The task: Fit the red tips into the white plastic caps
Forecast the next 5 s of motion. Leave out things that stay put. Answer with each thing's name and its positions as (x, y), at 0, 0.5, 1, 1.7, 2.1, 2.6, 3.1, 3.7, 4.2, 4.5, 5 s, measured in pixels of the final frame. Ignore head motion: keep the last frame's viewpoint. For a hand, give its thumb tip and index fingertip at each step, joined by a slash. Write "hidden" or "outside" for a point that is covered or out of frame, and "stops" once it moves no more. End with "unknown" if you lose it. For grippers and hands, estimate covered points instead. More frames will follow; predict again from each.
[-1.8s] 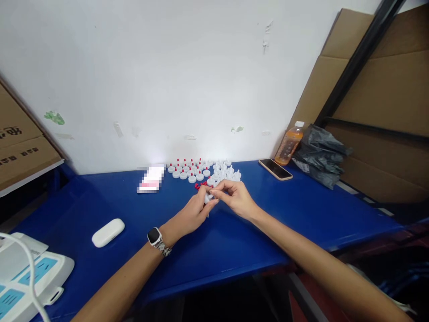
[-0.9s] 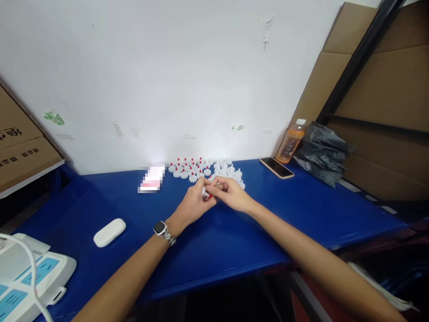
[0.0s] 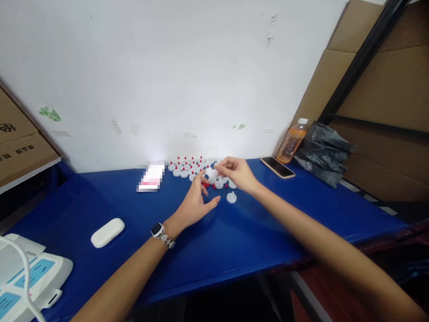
white plastic nozzle cap: (232, 198) (232, 198) (232, 198) (232, 198) (227, 198) (218, 198) (210, 199) (204, 196) (207, 206) (207, 202) (208, 200)
left hand: (219, 197)/(207, 171) (212, 201)/(209, 201) (213, 201)/(209, 203) (214, 202)/(209, 205) (214, 201)/(211, 201) (215, 197)/(217, 200) (219, 203)/(218, 199) (210, 199)/(205, 195) (211, 208)/(210, 202) (214, 207)/(213, 199) (214, 194)/(209, 202)
right hand: (215, 167)/(218, 170) (213, 161)/(212, 162) (214, 163)/(211, 163) (216, 167)/(218, 169) (227, 196)/(227, 199) (229, 183)/(228, 185) (228, 186)/(229, 185) (209, 187)/(207, 189) (208, 202)/(211, 204) (209, 196)/(217, 195) (206, 200)/(208, 201)

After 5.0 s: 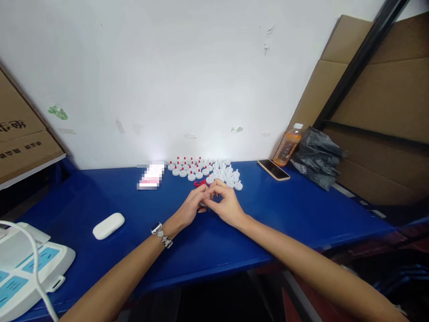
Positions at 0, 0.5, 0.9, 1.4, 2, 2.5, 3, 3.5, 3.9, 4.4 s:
white plastic nozzle cap: (204, 198) (205, 196) (211, 168) (202, 166) hidden hidden hidden hidden hidden hidden
white plastic nozzle cap: hidden hidden hidden hidden hidden (207, 164) (205, 159) (194, 188) stops
small red tip: hidden (208, 189) (213, 165) hidden hidden hidden hidden hidden hidden hidden
left hand: (209, 192)/(205, 199) (206, 184)/(208, 190) (204, 185)/(204, 194) (208, 190)/(204, 199) (209, 191)/(203, 201) (209, 191)/(203, 200) (202, 184)/(198, 182) (202, 187)/(200, 188) (204, 191)/(201, 194) (204, 190)/(202, 192)
right hand: (202, 197)/(203, 199) (205, 192)/(206, 193) (213, 165)/(215, 167) (204, 162)/(203, 164) (206, 165)/(205, 166) (205, 160)/(207, 160) (209, 153)/(210, 157) (208, 182)/(206, 182) (210, 187)/(210, 186) (206, 182)/(208, 183)

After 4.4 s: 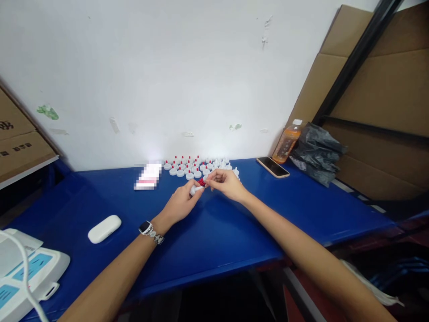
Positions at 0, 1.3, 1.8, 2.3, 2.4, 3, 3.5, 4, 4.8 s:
white plastic nozzle cap: (195, 190) (200, 191) (208, 165) (204, 159) (204, 160) hidden hidden hidden hidden
white plastic nozzle cap: hidden hidden hidden hidden hidden hidden (208, 160) (208, 157) (198, 183)
left hand: (204, 189)/(202, 191) (208, 192)/(203, 193) (211, 193)/(205, 178) (212, 195)/(211, 194) (212, 195)/(211, 195) (207, 187)/(204, 194) (207, 185)/(203, 193) (200, 181)/(195, 175) (202, 184)/(202, 186)
right hand: (206, 181)/(207, 182) (201, 185)/(203, 188) (210, 160)/(213, 161) (206, 155)/(205, 156) (206, 157)/(204, 157) (203, 159)/(203, 160) (209, 156)/(211, 157) (209, 151)/(211, 154) (209, 183)/(209, 183)

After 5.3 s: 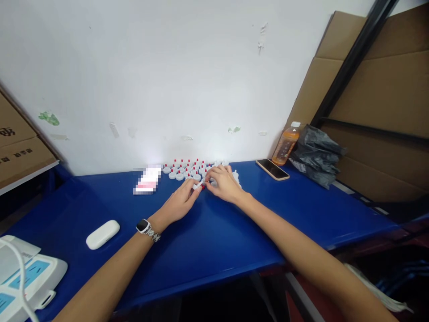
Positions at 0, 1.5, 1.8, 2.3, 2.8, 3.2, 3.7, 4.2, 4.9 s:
white plastic nozzle cap: (196, 186) (198, 189) (199, 187) (216, 161) (208, 163) (209, 162) hidden hidden hidden
white plastic nozzle cap: hidden hidden hidden hidden hidden hidden hidden (214, 163) (195, 188)
left hand: (202, 188)/(203, 188) (203, 191)/(204, 191) (205, 189)/(205, 190) (208, 195)/(206, 181) (208, 197)/(209, 192) (209, 198)/(209, 195) (210, 198)/(210, 197) (210, 198)/(210, 196) (202, 190)/(202, 188)
right hand: (207, 183)/(207, 184) (202, 182)/(206, 184) (202, 180)/(207, 184) (216, 154)/(218, 156) (210, 159)/(208, 159) (211, 158)/(209, 159) (216, 154)/(215, 155) (216, 158)/(216, 161) (203, 179)/(201, 183)

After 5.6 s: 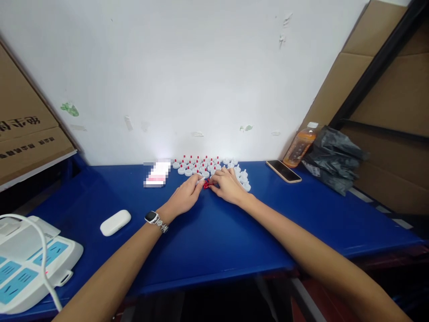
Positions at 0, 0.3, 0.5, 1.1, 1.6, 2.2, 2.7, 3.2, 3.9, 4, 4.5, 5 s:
white plastic nozzle cap: (201, 181) (201, 181) (203, 180) (207, 186) (211, 188) (226, 160) hidden hidden hidden hidden hidden hidden
white plastic nozzle cap: hidden hidden hidden hidden hidden hidden hidden (226, 157) (203, 180) (201, 178) (197, 180) (201, 181)
left hand: (205, 182)/(205, 185) (205, 181)/(206, 185) (207, 182)/(207, 186) (213, 190)/(213, 179) (218, 194)/(218, 176) (219, 197)/(220, 189) (220, 196)/(221, 189) (216, 191)/(216, 189) (208, 183)/(210, 177) (205, 180)/(207, 178) (203, 180)/(202, 182) (205, 183)/(205, 184)
right hand: (210, 186)/(212, 186) (213, 179)/(213, 180) (214, 177)/(214, 176) (214, 183)/(216, 183) (217, 185)/(220, 187) (228, 156)/(225, 158) (231, 152)/(229, 154) (229, 152)/(228, 154) (215, 173)/(212, 177) (216, 174)/(214, 178) (211, 185)/(213, 186) (215, 176)/(215, 177)

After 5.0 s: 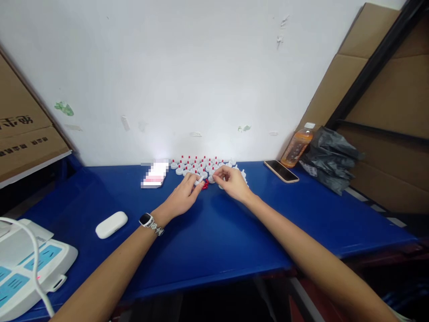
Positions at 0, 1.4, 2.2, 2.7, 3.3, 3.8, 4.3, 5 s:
white plastic nozzle cap: (198, 182) (206, 186) (214, 176) (224, 156) hidden hidden hidden hidden
white plastic nozzle cap: hidden hidden hidden hidden hidden (232, 161) (229, 156) (189, 182)
small red tip: (213, 174) (211, 183) hidden hidden hidden hidden hidden hidden
left hand: (203, 183)/(203, 185) (210, 188)/(208, 193) (215, 188)/(213, 175) (221, 196)/(222, 196) (218, 196)/(217, 197) (224, 196)/(223, 198) (216, 189)/(215, 185) (195, 184)/(188, 189)
right hand: (213, 177)/(213, 177) (213, 179)/(210, 180) (219, 170)/(219, 172) (227, 151)/(225, 152) (224, 153)/(222, 154) (235, 158)/(235, 157) (233, 153)/(232, 154) (210, 187)/(207, 188)

